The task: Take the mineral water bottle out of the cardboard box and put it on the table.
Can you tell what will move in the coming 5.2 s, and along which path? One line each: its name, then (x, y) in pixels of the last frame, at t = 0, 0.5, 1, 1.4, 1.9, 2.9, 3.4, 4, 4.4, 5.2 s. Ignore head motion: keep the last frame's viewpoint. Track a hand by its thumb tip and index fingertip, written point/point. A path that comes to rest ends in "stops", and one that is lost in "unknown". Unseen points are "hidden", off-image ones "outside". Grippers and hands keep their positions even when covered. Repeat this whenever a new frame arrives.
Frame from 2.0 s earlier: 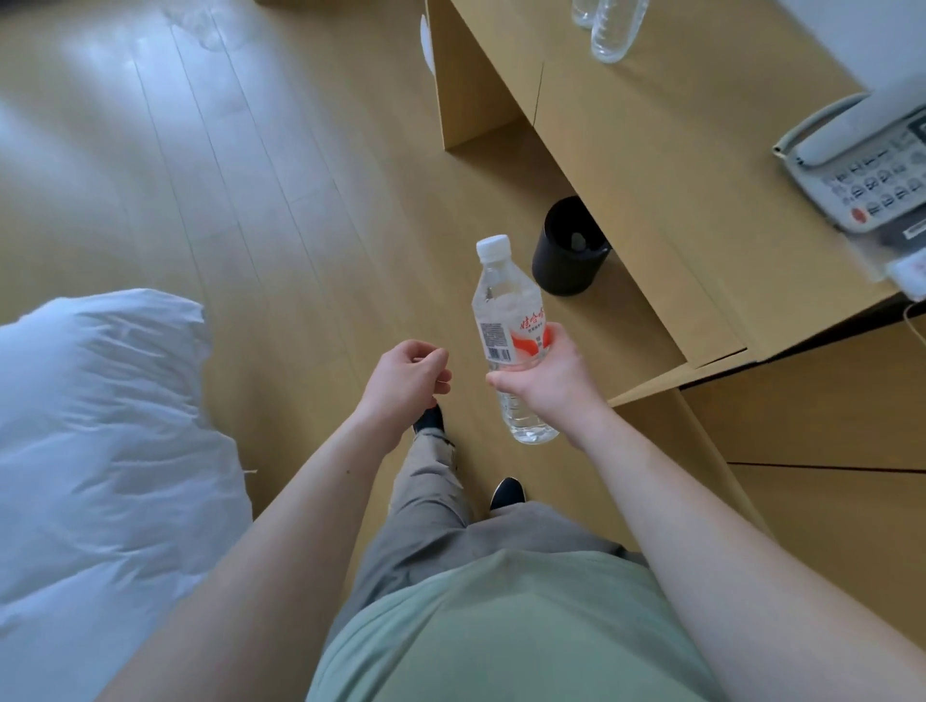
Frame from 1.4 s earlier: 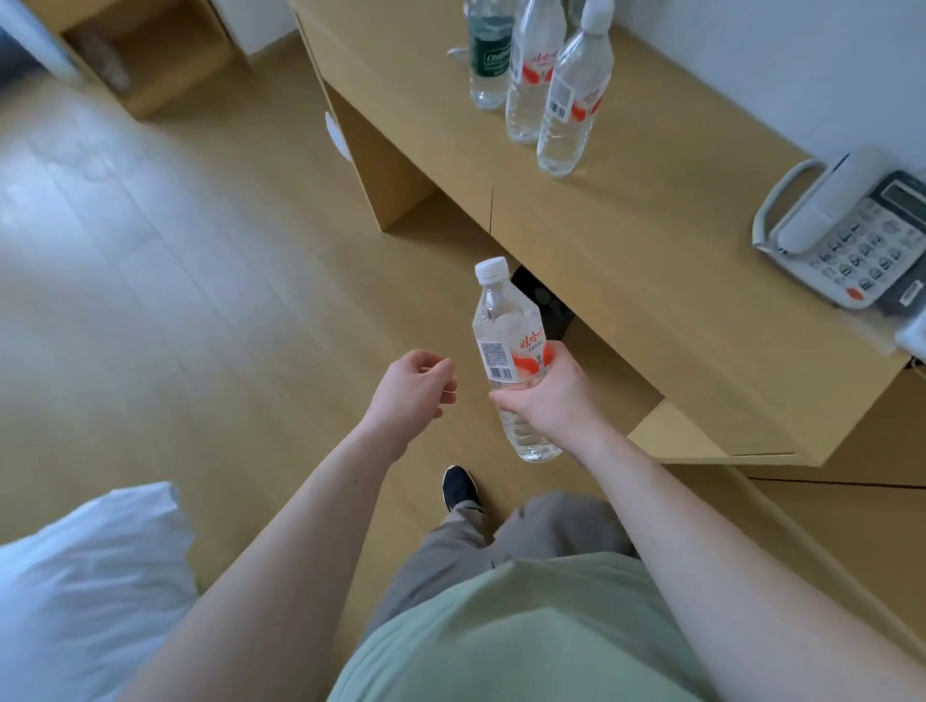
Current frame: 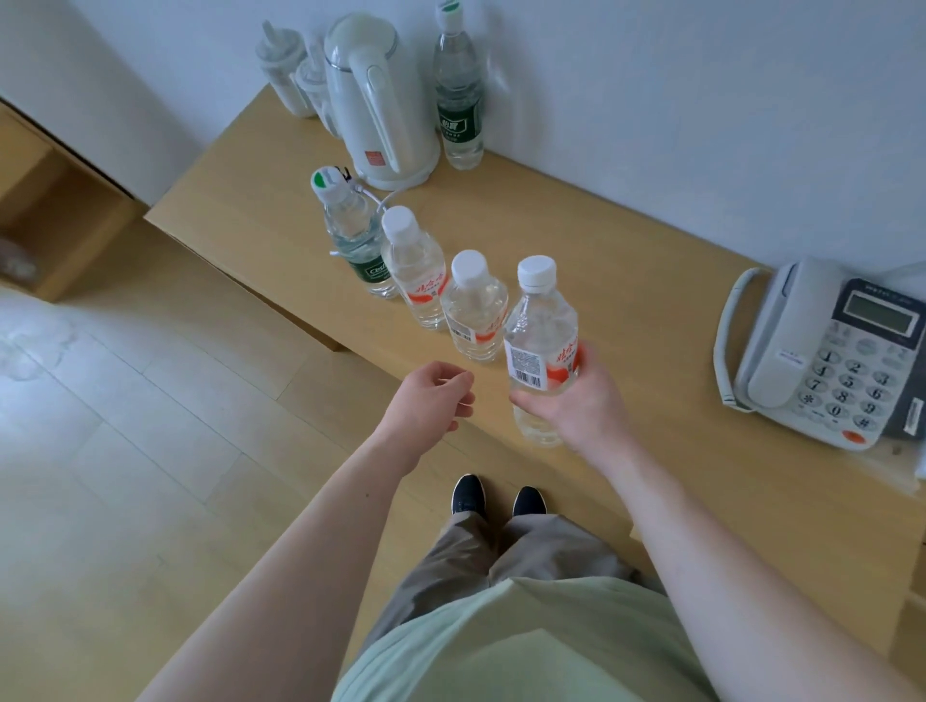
left hand: (465, 368)/(469, 374) (456, 356)/(460, 362) (454, 353)/(456, 358) (462, 361)/(463, 367) (473, 390)/(472, 395) (663, 618)/(655, 618) outside outside outside unknown
right hand: (508, 396)/(541, 356) (509, 370)/(541, 324) (499, 374)/(529, 324) (499, 382)/(536, 336) (538, 400)/(565, 373) outside outside outside outside unknown

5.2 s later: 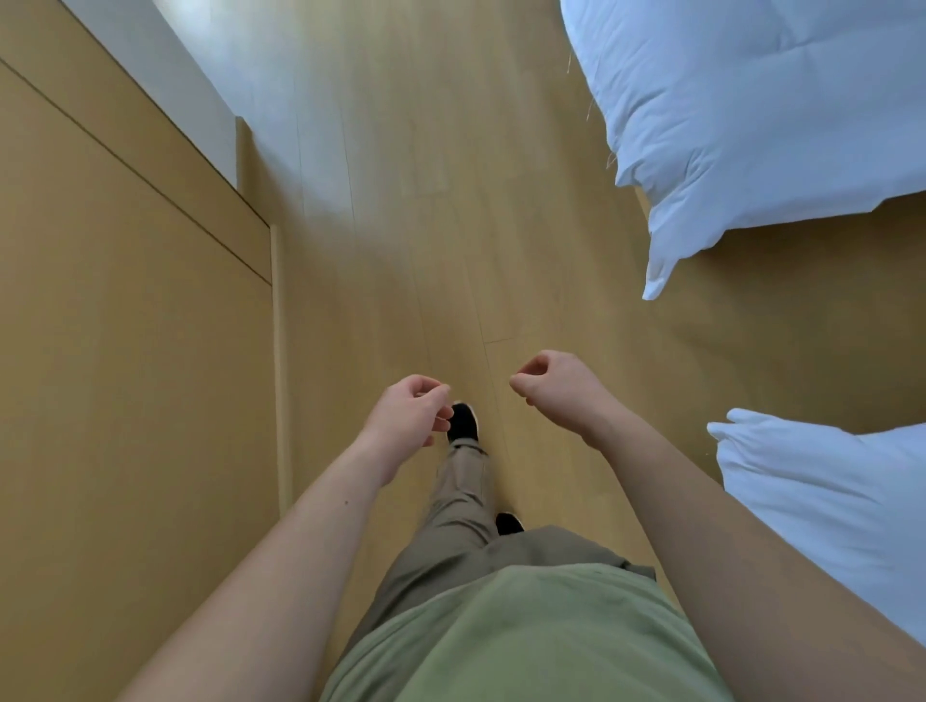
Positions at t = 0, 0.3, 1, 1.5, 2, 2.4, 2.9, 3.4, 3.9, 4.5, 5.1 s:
left hand: (441, 385)/(447, 393) (446, 263)/(450, 274) (445, 53)/(447, 66) outside outside outside outside outside outside outside outside
right hand: (513, 376)/(515, 379) (509, 268)/(511, 275) (499, 61)/(499, 70) outside outside outside outside outside outside outside outside

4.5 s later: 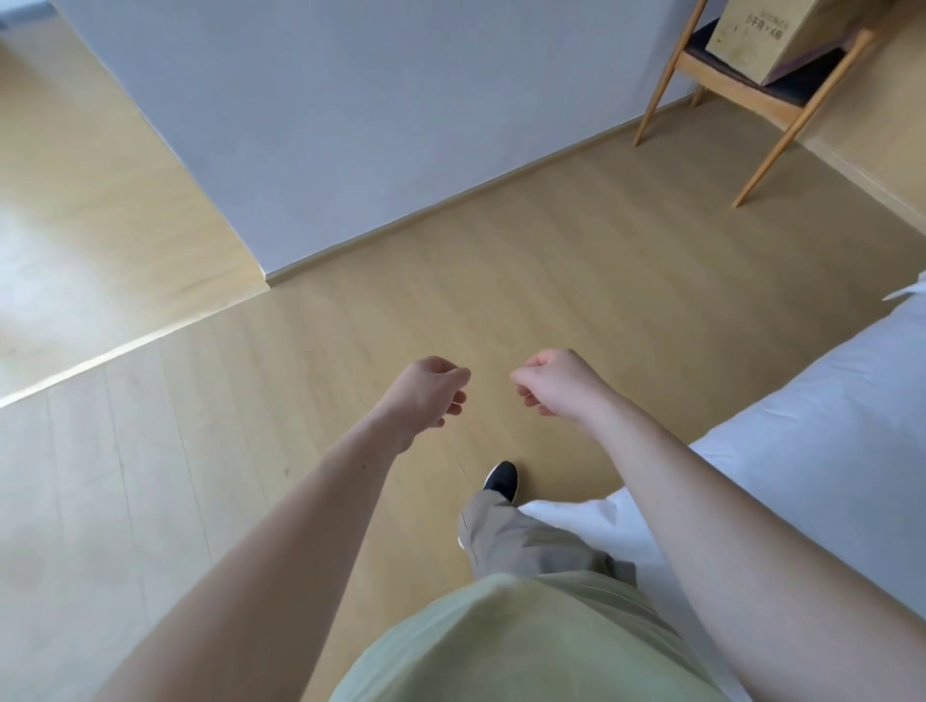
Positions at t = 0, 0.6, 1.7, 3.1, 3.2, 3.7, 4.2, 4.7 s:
left hand: (462, 371)/(465, 379) (502, 196)/(503, 205) (639, 26)/(637, 38) outside outside outside outside outside
right hand: (516, 376)/(515, 381) (555, 208)/(551, 222) (674, 47)/(670, 55) outside outside outside outside outside

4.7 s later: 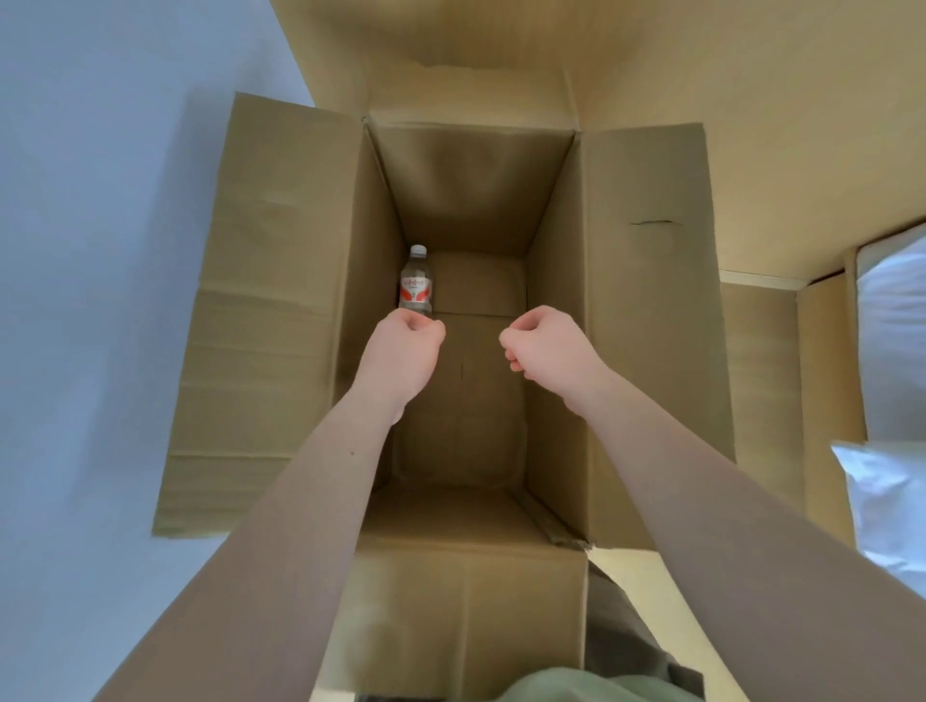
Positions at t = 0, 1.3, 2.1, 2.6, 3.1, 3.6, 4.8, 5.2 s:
clear water bottle with red and white label: (415, 287) (418, 284) (436, 286) (439, 297) (414, 328) (347, 457) outside outside
left hand: (433, 320)/(428, 315) (442, 289)/(400, 288) (451, 298)/(414, 281) (464, 293)/(416, 271) (448, 317)/(389, 292) (390, 441)/(298, 447) outside outside
right hand: (505, 331)/(508, 325) (470, 274)/(477, 276) (470, 264)/(476, 266) (489, 261)/(494, 261) (482, 295)/(483, 305) (435, 416)/(441, 419) outside outside

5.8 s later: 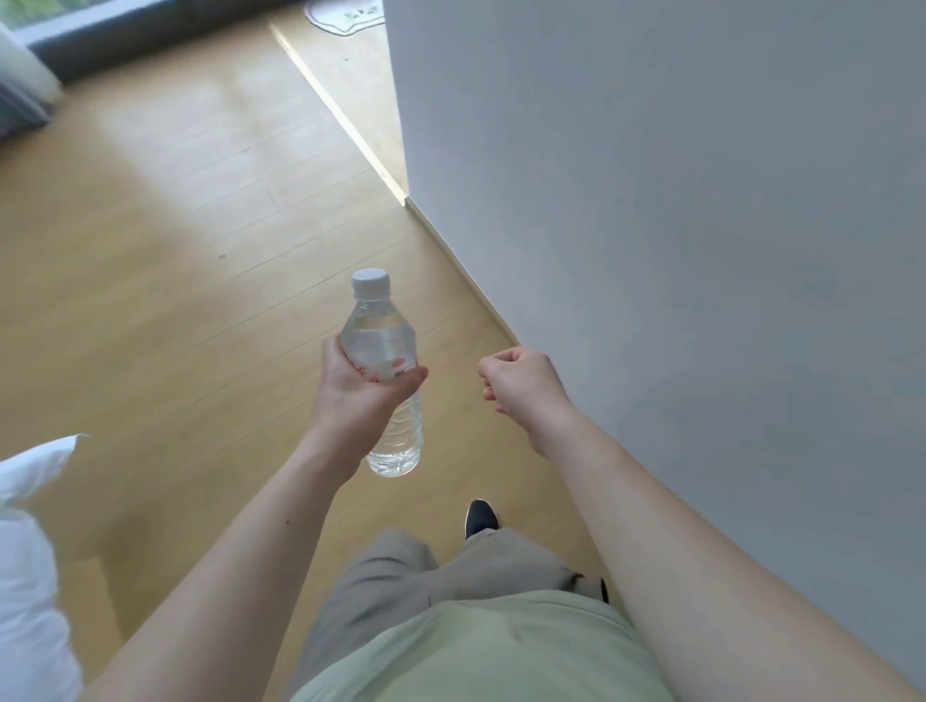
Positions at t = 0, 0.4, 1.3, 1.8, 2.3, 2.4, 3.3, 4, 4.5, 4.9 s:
clear water bottle with red and white label: (383, 372) (285, 316) (30, 185) outside outside outside outside outside outside outside
left hand: (425, 372)/(376, 341) (323, 307)/(274, 293) (63, 168)/(15, 173) outside outside outside outside outside outside outside
right hand: (487, 366)/(484, 370) (376, 297)/(378, 303) (112, 145)/(115, 150) outside outside outside outside outside outside outside

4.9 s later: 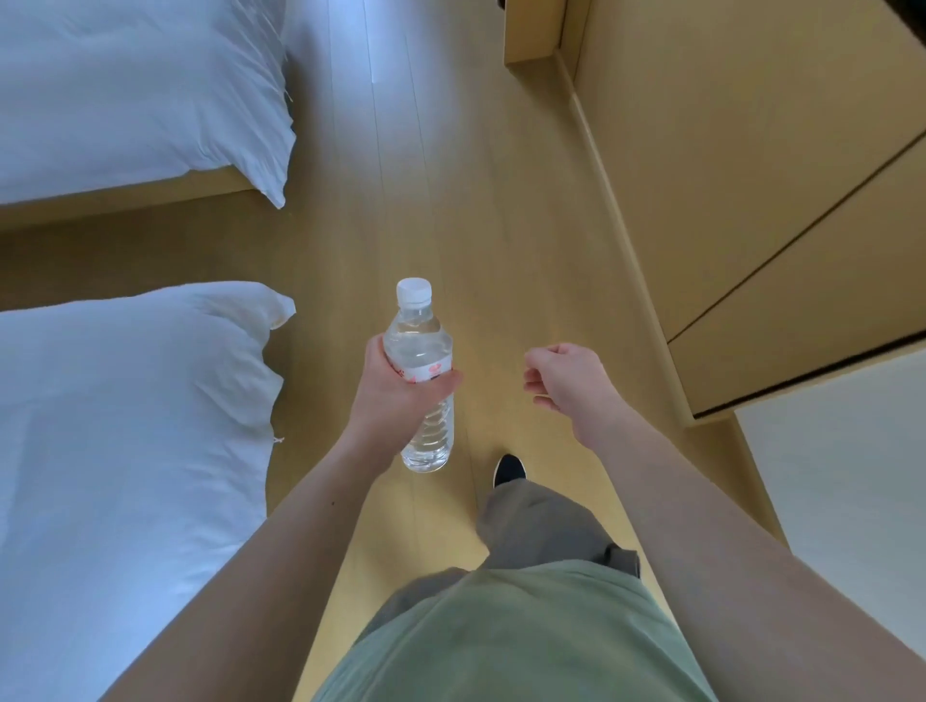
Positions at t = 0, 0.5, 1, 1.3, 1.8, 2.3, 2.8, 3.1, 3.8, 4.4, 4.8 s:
clear water bottle with red and white label: (421, 375) (423, 228) (373, 90) (353, 37) outside outside outside outside outside outside outside
left hand: (456, 377)/(416, 341) (452, 229)/(418, 205) (396, 85)/(371, 72) (374, 28)/(352, 25) outside outside outside outside outside outside outside
right hand: (532, 362)/(527, 364) (506, 219)/(503, 226) (442, 83)/(441, 88) (420, 37)/(420, 43) outside outside outside outside outside outside outside

